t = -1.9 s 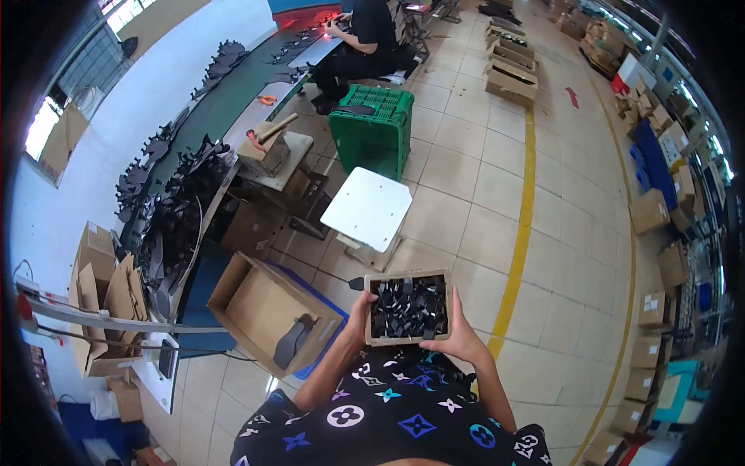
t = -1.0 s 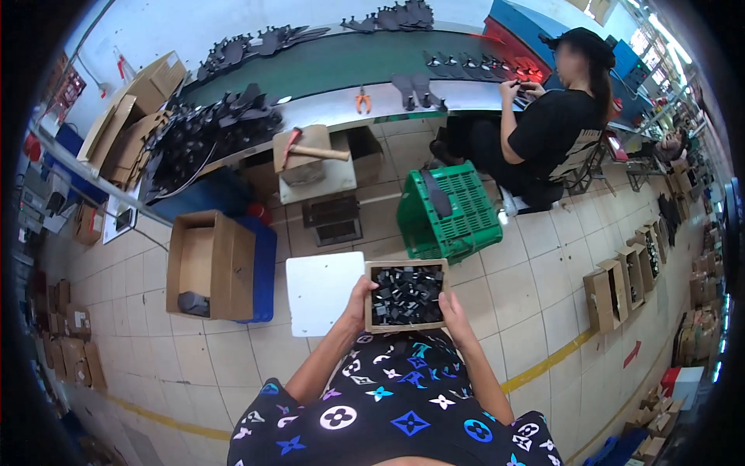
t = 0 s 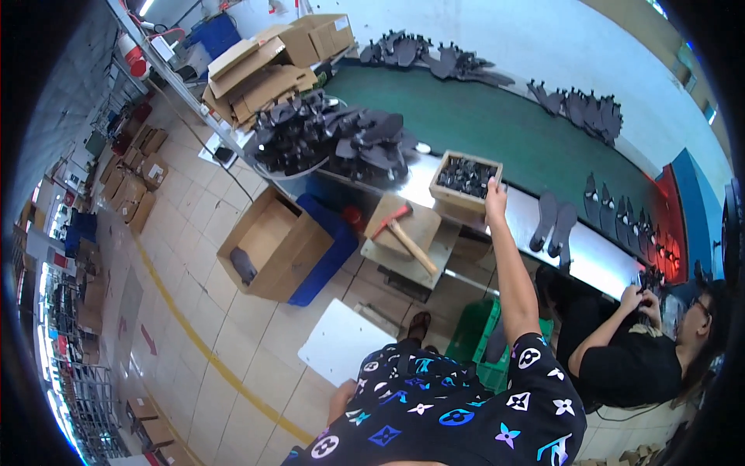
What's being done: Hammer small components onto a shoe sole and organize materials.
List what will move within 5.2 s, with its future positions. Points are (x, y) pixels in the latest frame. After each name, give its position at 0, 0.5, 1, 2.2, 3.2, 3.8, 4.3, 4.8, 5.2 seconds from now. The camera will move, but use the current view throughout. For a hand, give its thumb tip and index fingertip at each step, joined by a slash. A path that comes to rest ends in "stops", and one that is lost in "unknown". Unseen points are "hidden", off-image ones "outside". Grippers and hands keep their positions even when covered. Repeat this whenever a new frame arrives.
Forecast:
small cardboard box of black heel tips: (467, 182) (451, 179) stops
dark gray heeled shoe sole: hidden hidden (389, 163) (328, 103) hidden hidden hidden hidden hidden
left hand: (363, 394)/(356, 389) (379, 334)/(377, 336) (375, 339)/(372, 339) (342, 338)/(342, 328) (329, 343)/(321, 332) (348, 360)/(347, 344) (327, 335)/(338, 336) (344, 345)/(350, 344) (331, 335)/(338, 335)
right hand: (484, 180)/(481, 188) (477, 162)/(478, 162) (405, 160)/(406, 159) (348, 116)/(348, 112) (488, 294)/(485, 312) (458, 325)/(460, 336) (426, 334)/(430, 343) (448, 360)/(457, 368) (459, 339)/(468, 344)

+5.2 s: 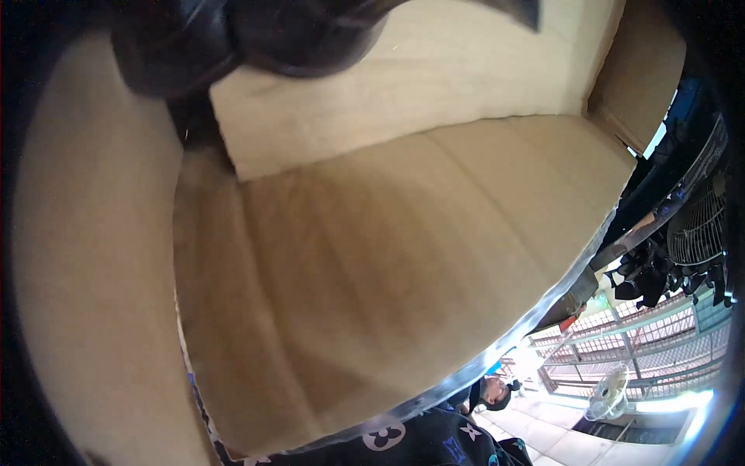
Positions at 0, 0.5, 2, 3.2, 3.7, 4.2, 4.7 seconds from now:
dark gray heeled shoe sole: hidden hidden (233, 191) (550, 296) (561, 276) (656, 295) (636, 321)
left hand: (251, 139)/(260, 143) (233, 119)/(234, 123) (222, 194)/(220, 197) (530, 333)/(521, 292) (531, 312)/(516, 262) (617, 327)/(610, 310) (613, 342)/(607, 329)
right hand: (454, 331)/(450, 332) (452, 287)/(448, 287) (405, 289)/(400, 285) (391, 264)/(386, 257) (449, 264)/(437, 255) (462, 314)/(457, 308) (622, 336)/(624, 314)

